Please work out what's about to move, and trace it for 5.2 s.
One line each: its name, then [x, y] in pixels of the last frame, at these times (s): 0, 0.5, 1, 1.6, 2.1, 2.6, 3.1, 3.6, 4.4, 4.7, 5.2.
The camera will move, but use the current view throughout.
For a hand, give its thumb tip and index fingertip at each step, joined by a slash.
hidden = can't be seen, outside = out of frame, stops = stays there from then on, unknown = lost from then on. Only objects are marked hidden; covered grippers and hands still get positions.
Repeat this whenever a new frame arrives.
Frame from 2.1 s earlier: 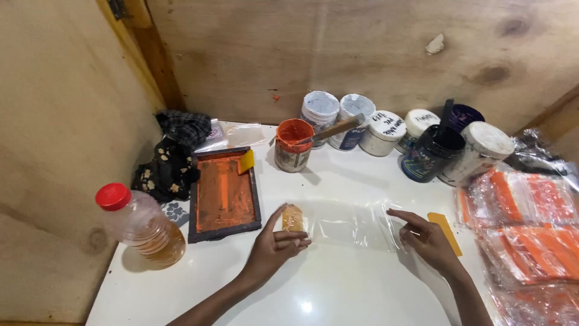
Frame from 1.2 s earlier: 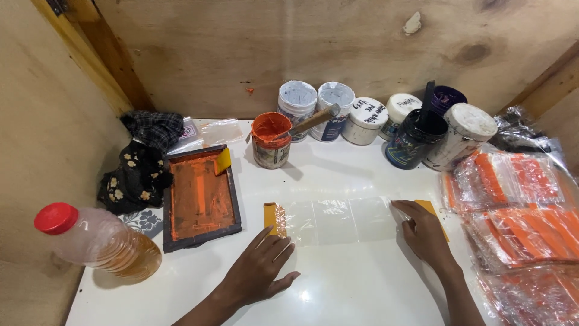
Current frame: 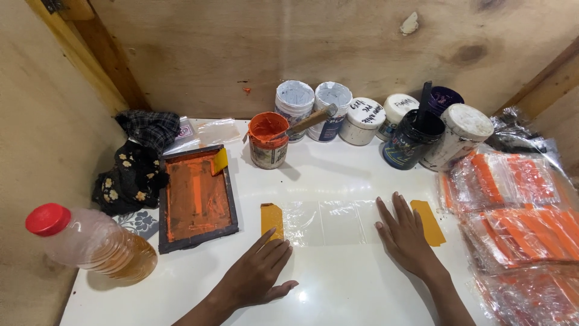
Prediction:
orange-inked screen printing frame: [197, 197] [197, 197] [197, 197] [205, 192] [208, 204] [219, 225] [274, 232] [298, 227] [299, 229] stops
small yellow squeegee: [219, 161] [219, 161] [219, 161] [219, 161] [219, 161] [219, 161] [219, 161] [219, 161] [219, 161] [219, 161] [315, 200]
left hand: [299, 282]/[290, 250] [286, 257]/[283, 227] [244, 224]/[194, 186] [246, 224]/[187, 178] [247, 244]/[176, 190] [259, 280]/[180, 220] [318, 285]/[255, 232] [309, 283]/[264, 244] [309, 285]/[263, 243] [308, 286]/[258, 241] [269, 217]/[258, 186]
right hand: [379, 226]/[379, 199] [381, 222]/[381, 194] [378, 222]/[374, 200] [376, 224]/[373, 201] [298, 269]/[285, 241] [293, 271]/[279, 243] [308, 251]/[309, 218] [334, 238]/[331, 207] [332, 240]/[329, 213] [329, 240]/[329, 215] [320, 188]/[326, 169]

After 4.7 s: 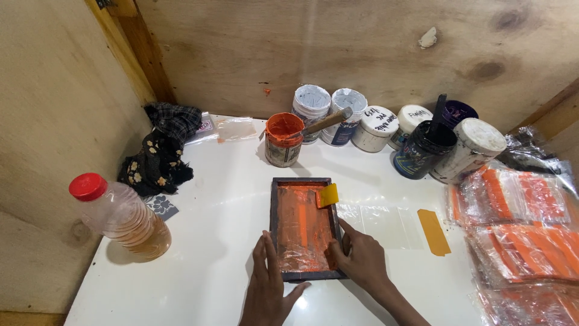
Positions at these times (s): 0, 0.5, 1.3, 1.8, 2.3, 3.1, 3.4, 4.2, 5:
small yellow squeegee: [327, 195] [324, 199] [296, 181] [284, 181] [287, 185] [288, 217] [289, 232] [297, 184] [301, 217]
left hand: [311, 284]/[267, 234] [279, 212]/[270, 182] [273, 200]/[280, 179] stops
right hand: [334, 241]/[336, 218] [330, 189]/[337, 172] [315, 184]/[310, 174] [299, 186]/[297, 183] [305, 191]/[300, 191] [311, 224]/[302, 220] [311, 245]/[303, 232] [314, 190]/[309, 188] [316, 226]/[312, 223]

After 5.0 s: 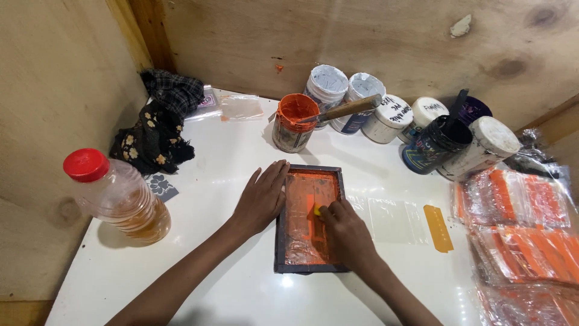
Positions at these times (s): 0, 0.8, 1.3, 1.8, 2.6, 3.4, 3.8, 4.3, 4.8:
small yellow squeegee: [318, 210] [305, 222] [315, 170] [310, 183] [308, 245] [338, 197] stops
left hand: [282, 189]/[289, 167] [282, 190]/[287, 164] [284, 186]/[290, 164] [284, 187]/[290, 165] [282, 191]/[288, 165] [287, 194]/[275, 169] [291, 208]/[285, 185] [287, 206]/[284, 189] [287, 205]/[286, 192]
right hand: [326, 218]/[321, 214] [302, 223]/[308, 236] [319, 172]/[317, 168] [317, 184]/[314, 185] [316, 251]/[312, 243] [349, 190]/[351, 181] [356, 197]/[349, 181] [343, 203]/[343, 178] [340, 203]/[342, 178]

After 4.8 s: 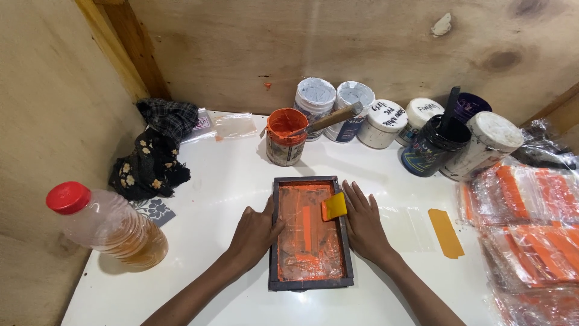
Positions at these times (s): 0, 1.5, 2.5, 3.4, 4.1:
orange-inked screen printing frame: [309, 232] [284, 216] [252, 200] [323, 227] [327, 229]
left hand: [281, 220]/[280, 207] [260, 200]/[250, 179] [213, 186]/[209, 190] [291, 215]/[286, 189] [296, 218]/[293, 195]
right hand: [337, 214]/[337, 188] [342, 207]/[339, 190] [303, 264]/[297, 253] [356, 234]/[353, 209] [358, 235]/[353, 218]

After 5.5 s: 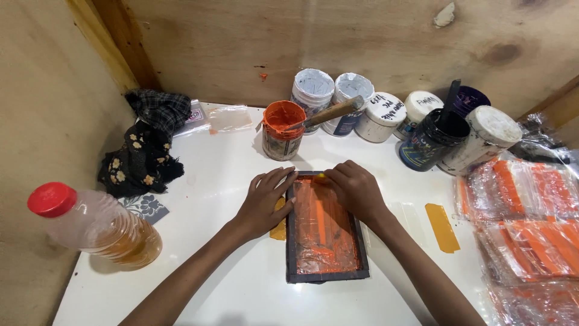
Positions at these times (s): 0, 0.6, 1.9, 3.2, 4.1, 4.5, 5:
small yellow squeegee: [321, 177] [317, 183] [319, 243] [322, 230] [322, 201] [330, 192] [343, 178]
right hand: [325, 178]/[326, 175] [319, 186]/[318, 183] [332, 251]/[323, 239] [321, 226]/[319, 219] [323, 195]/[323, 189] [331, 188]/[337, 182] [338, 176]/[342, 173]

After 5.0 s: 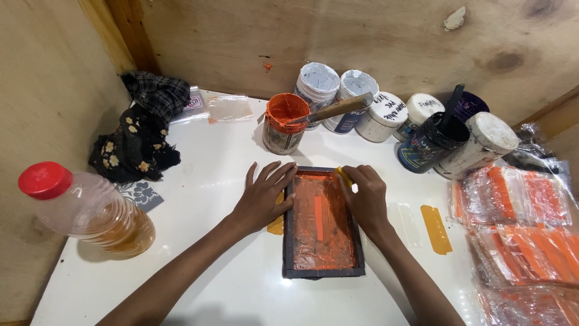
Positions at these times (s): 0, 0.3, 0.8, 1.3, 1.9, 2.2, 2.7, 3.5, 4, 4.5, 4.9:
small yellow squeegee: [344, 177] [332, 176] [320, 190] [314, 231] [326, 217] [317, 222] [326, 246] [344, 198] stops
left hand: [296, 197]/[298, 171] [295, 197]/[297, 171] [294, 197]/[297, 172] [294, 197]/[295, 167] [295, 197]/[295, 167] [295, 197]/[294, 167] [294, 196]/[294, 167] [297, 198]/[284, 176] [297, 202]/[290, 187] stops
right hand: [339, 174]/[343, 171] [332, 177]/[334, 176] [321, 194]/[322, 190] [318, 237]/[318, 232] [328, 225]/[328, 211] [320, 225]/[322, 219] [329, 251]/[326, 247] [366, 184]/[358, 178] [349, 198]/[348, 180] [348, 197]/[349, 177] [351, 194]/[352, 176]

